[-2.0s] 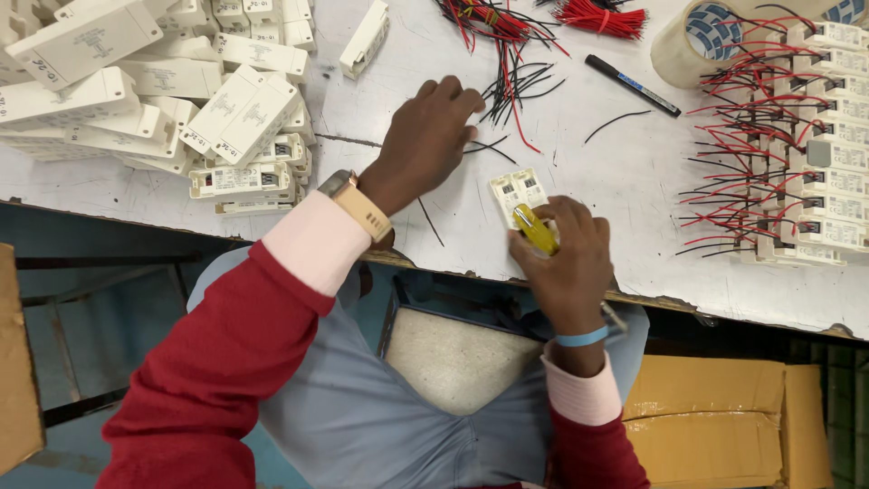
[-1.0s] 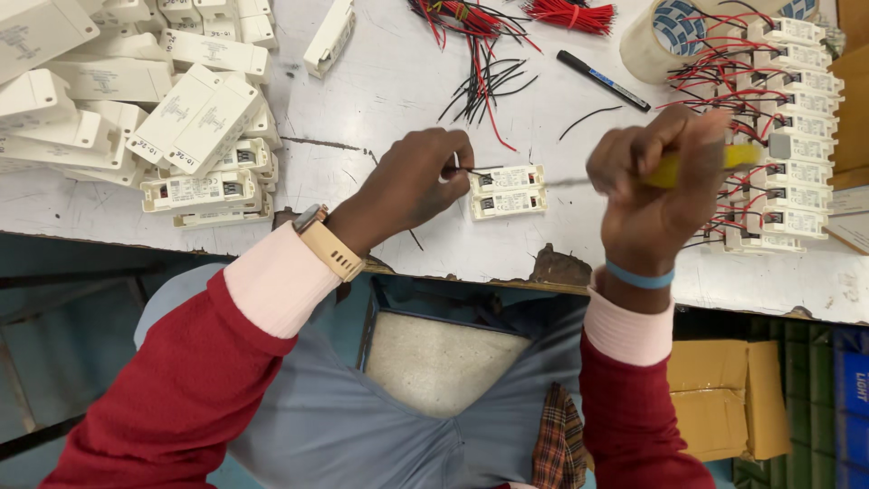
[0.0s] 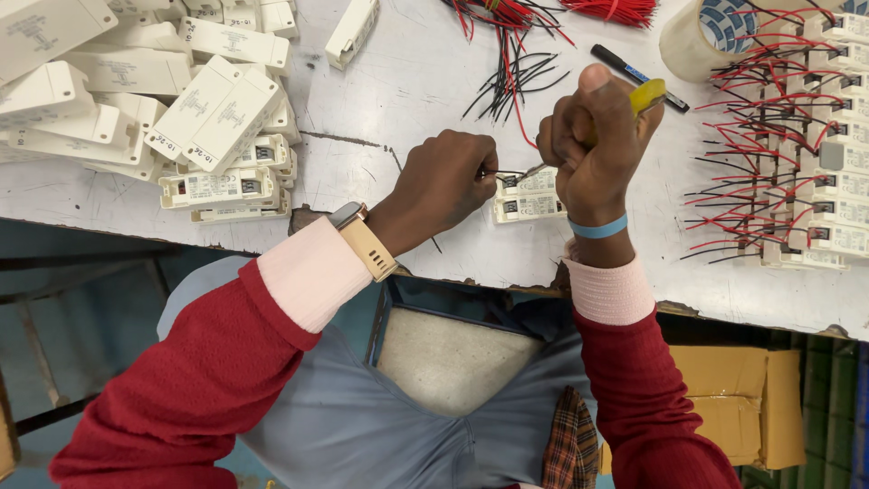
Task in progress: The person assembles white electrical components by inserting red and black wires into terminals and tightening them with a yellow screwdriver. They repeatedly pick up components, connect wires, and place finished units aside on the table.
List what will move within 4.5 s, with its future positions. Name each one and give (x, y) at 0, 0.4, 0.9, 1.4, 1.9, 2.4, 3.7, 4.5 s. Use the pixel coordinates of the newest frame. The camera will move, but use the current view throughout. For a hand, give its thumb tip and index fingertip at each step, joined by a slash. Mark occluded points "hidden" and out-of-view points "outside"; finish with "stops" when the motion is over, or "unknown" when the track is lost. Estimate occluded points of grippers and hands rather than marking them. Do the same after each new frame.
yellow-handled screwdriver: (589, 132) (593, 136) (629, 165) (601, 170) (591, 166) (601, 159) (535, 23) (540, 23)
short black wire: (494, 173) (493, 171) (475, 189) stops
short black wire: hidden hidden (513, 158) (499, 206) (502, 203) (501, 205) (494, 217) (494, 217)
left hand: (488, 180)/(483, 178) (491, 180)/(484, 175) (497, 166)/(500, 160) (494, 202)/(486, 203) (491, 201)/(480, 202) (495, 200)/(480, 201) (501, 161)/(478, 157) (471, 32)/(469, 39)
right hand: (600, 78)/(606, 128) (596, 85)/(606, 136) (647, 109)/(638, 162) (614, 115)/(621, 171) (586, 111)/(591, 168) (605, 102)/(614, 151) (508, 24)/(525, 7) (484, 46)/(487, 45)

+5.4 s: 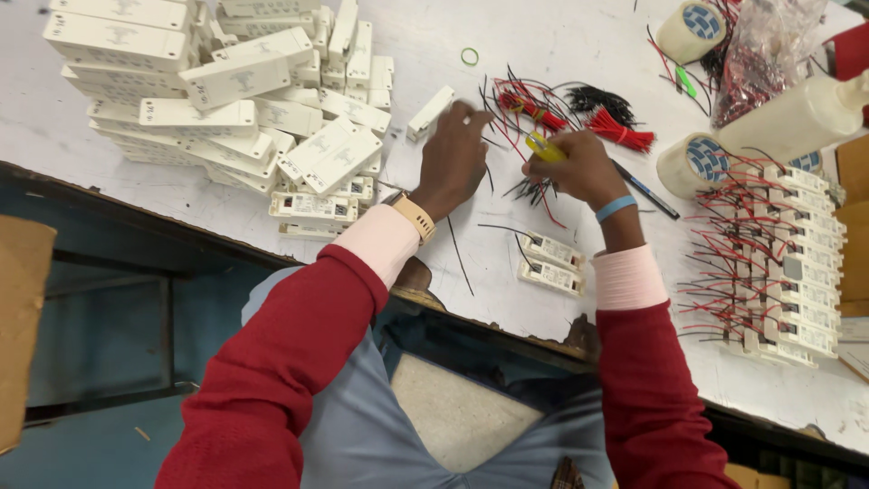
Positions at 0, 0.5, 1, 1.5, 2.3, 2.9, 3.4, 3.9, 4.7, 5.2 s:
yellow-handled screwdriver: (568, 166) (550, 177) (593, 209) (635, 197) (584, 194) (584, 196) (578, 191) (614, 215) (617, 243) (622, 242)
short red wire: (484, 128) (467, 131) (576, 194) (552, 210) (548, 203) (551, 205) (542, 210) (509, 233) stops
short red wire: hidden hidden hidden hidden hidden hidden hidden (509, 194) (521, 285) (536, 277)
left hand: (482, 149)/(491, 118) (461, 154)/(460, 158) (530, 172)/(531, 162) (532, 221)/(521, 217) (515, 234)/(507, 229) (516, 238)/(505, 233) (515, 235)/(508, 234) (509, 198)/(510, 201) (516, 279)/(516, 282) (535, 277)/(533, 275)
right hand: (524, 169)/(535, 166) (512, 181)/(524, 177) (548, 203)/(548, 197) (620, 174)/(608, 191) (644, 163)/(593, 202) (631, 168)/(588, 201) (628, 159)/(584, 197) (681, 181)/(626, 208) (692, 217)/(631, 250) (696, 218)/(633, 249)

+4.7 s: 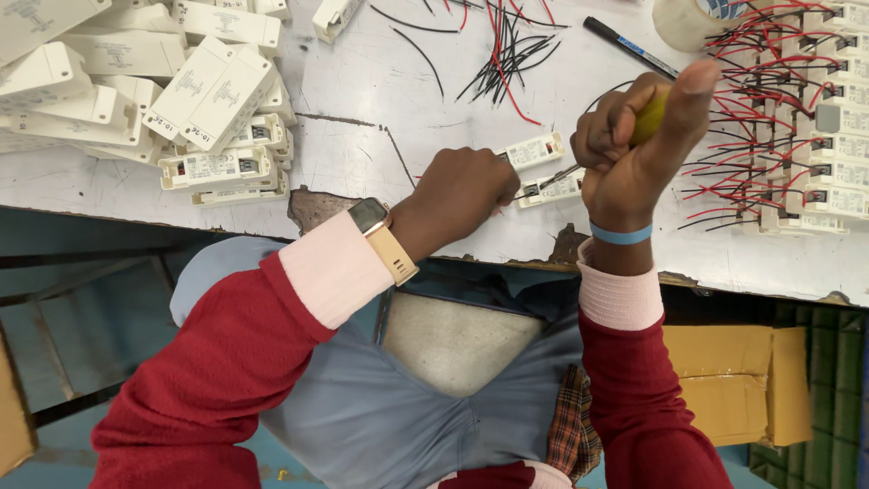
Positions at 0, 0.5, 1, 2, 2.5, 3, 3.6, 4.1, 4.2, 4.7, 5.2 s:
yellow-handled screwdriver: (614, 143) (616, 142) (615, 152) (681, 147) (593, 169) (582, 163) stops
white electrical component: (530, 152) (530, 152) (530, 152) (530, 152) (553, 172) (647, 208) outside (863, 191) (862, 194) outside hidden
white electrical component: (551, 189) (551, 189) (551, 189) (551, 189) (551, 198) (646, 235) outside outside outside outside hidden
short red wire: (421, 177) (421, 177) (421, 177) (421, 177) (474, 170) (709, 195) hidden hidden hidden hidden hidden
short red wire: (505, 204) (519, 195) (524, 191) (519, 196) (444, 182) (575, 189) hidden hidden hidden hidden hidden
left hand: (498, 197)/(498, 201) (518, 195)/(515, 193) (525, 182)/(520, 181) (523, 195)/(526, 185) (529, 219)/(548, 160) (541, 231)/(592, 162) (529, 206)/(551, 156) (509, 212)/(526, 175) (508, 213)/(525, 177) (513, 217)/(528, 181) (297, 19)/outside
right hand: (721, 89)/(635, 145) (729, 88)/(638, 144) (703, 106)/(625, 146) (752, 111)/(689, 130) (564, 181)/(582, 156) (619, 249)/(674, 207) (860, 232)/outside (838, 231)/(868, 166) (848, 228)/(868, 164) (866, 226)/outside (643, 212)/(627, 204)

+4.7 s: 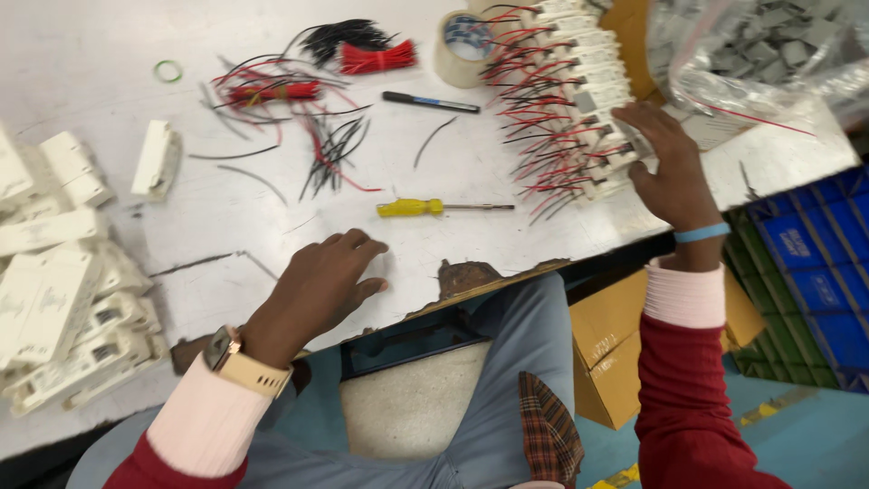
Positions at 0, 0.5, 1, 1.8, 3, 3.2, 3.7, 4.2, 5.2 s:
white electrical component: (57, 306) (57, 306) (16, 314) (196, 226) (359, 263) (361, 251) (338, 287) (349, 291) (358, 265)
white electrical component: (19, 302) (19, 302) outside (136, 315) (276, 252) (309, 277) (325, 251) (341, 269) (353, 243)
short black wire: (257, 178) (257, 178) (257, 178) (257, 178) (257, 178) (257, 178) (257, 178) (257, 178) (286, 200)
short black wire: (234, 153) (234, 153) (234, 153) (234, 153) (234, 153) (234, 153) (234, 153) (220, 163) (282, 204)
left hand: (384, 288)/(383, 252) (107, 225)/(26, 211) (83, 272)/(30, 247) (128, 200)/(138, 171) (279, 279)/(273, 230) (302, 280)/(299, 242) (312, 244)/(324, 229) (223, 197)/(236, 182) (266, 217)/(257, 220)
right hand: (639, 164)/(617, 114) (473, 236)/(455, 237) (390, 248)/(380, 239) (381, 243)/(377, 233) (352, 278)/(338, 251) (359, 270)/(348, 239) (352, 297)/(328, 278) (352, 310)/(333, 280) (363, 290)/(348, 260)

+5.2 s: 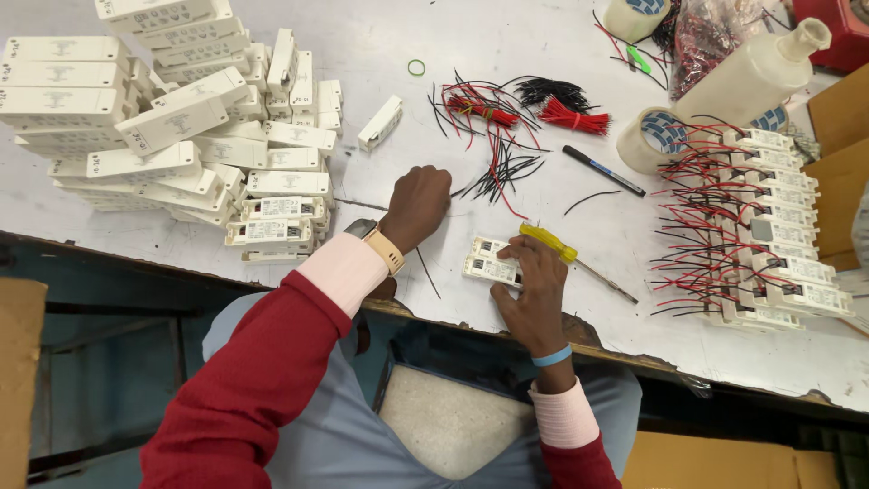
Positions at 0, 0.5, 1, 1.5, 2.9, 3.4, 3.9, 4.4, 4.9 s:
yellow-handled screwdriver: (576, 259) (576, 259) (576, 259) (576, 259) (577, 248) (559, 192) (536, 189) (531, 191) (523, 194)
short black wire: (459, 192) (463, 186) (455, 203) (501, 186) (454, 207) (460, 213) (460, 210) stops
short black wire: (445, 194) (453, 192) (435, 228) (475, 208) hidden hidden hidden hidden hidden
left hand: (446, 196)/(440, 194) (450, 200)/(444, 195) (470, 199)/(462, 199) (493, 223)/(486, 225) (471, 227)/(464, 228) (471, 234)/(464, 233) stops
right hand: (498, 286)/(503, 255) (499, 286)/(505, 255) (500, 283)/(504, 251) (525, 204)/(521, 205) (559, 244)/(570, 232) (570, 167)/(564, 194) (533, 169)/(543, 196) (522, 172)/(536, 199) (510, 171)/(524, 199)

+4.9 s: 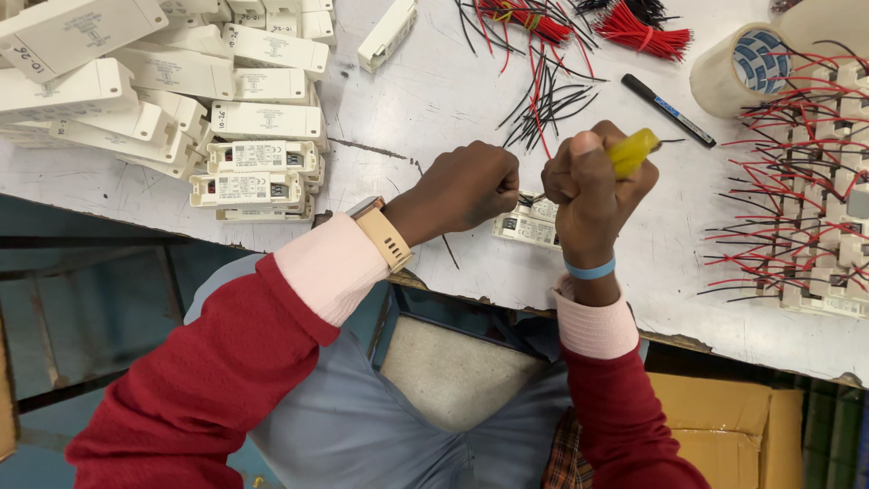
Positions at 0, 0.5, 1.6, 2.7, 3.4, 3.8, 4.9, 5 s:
yellow-handled screwdriver: (600, 170) (619, 168) (609, 198) (580, 209) (601, 200) (608, 197) (567, 86) (572, 84)
left hand: (505, 200)/(499, 198) (513, 200)/(500, 199) (490, 213)/(491, 214) (491, 212)/(489, 216) (492, 212)/(485, 215) (487, 205)/(481, 209) (488, 209)/(487, 202) (487, 209)/(488, 203)
right hand: (589, 133)/(598, 174) (621, 124)/(616, 172) (619, 158)/(611, 198) (569, 167)/(574, 203) (596, 161)/(599, 194) (601, 160)/(601, 196) (524, 82)/(561, 81) (532, 88)/(564, 85)

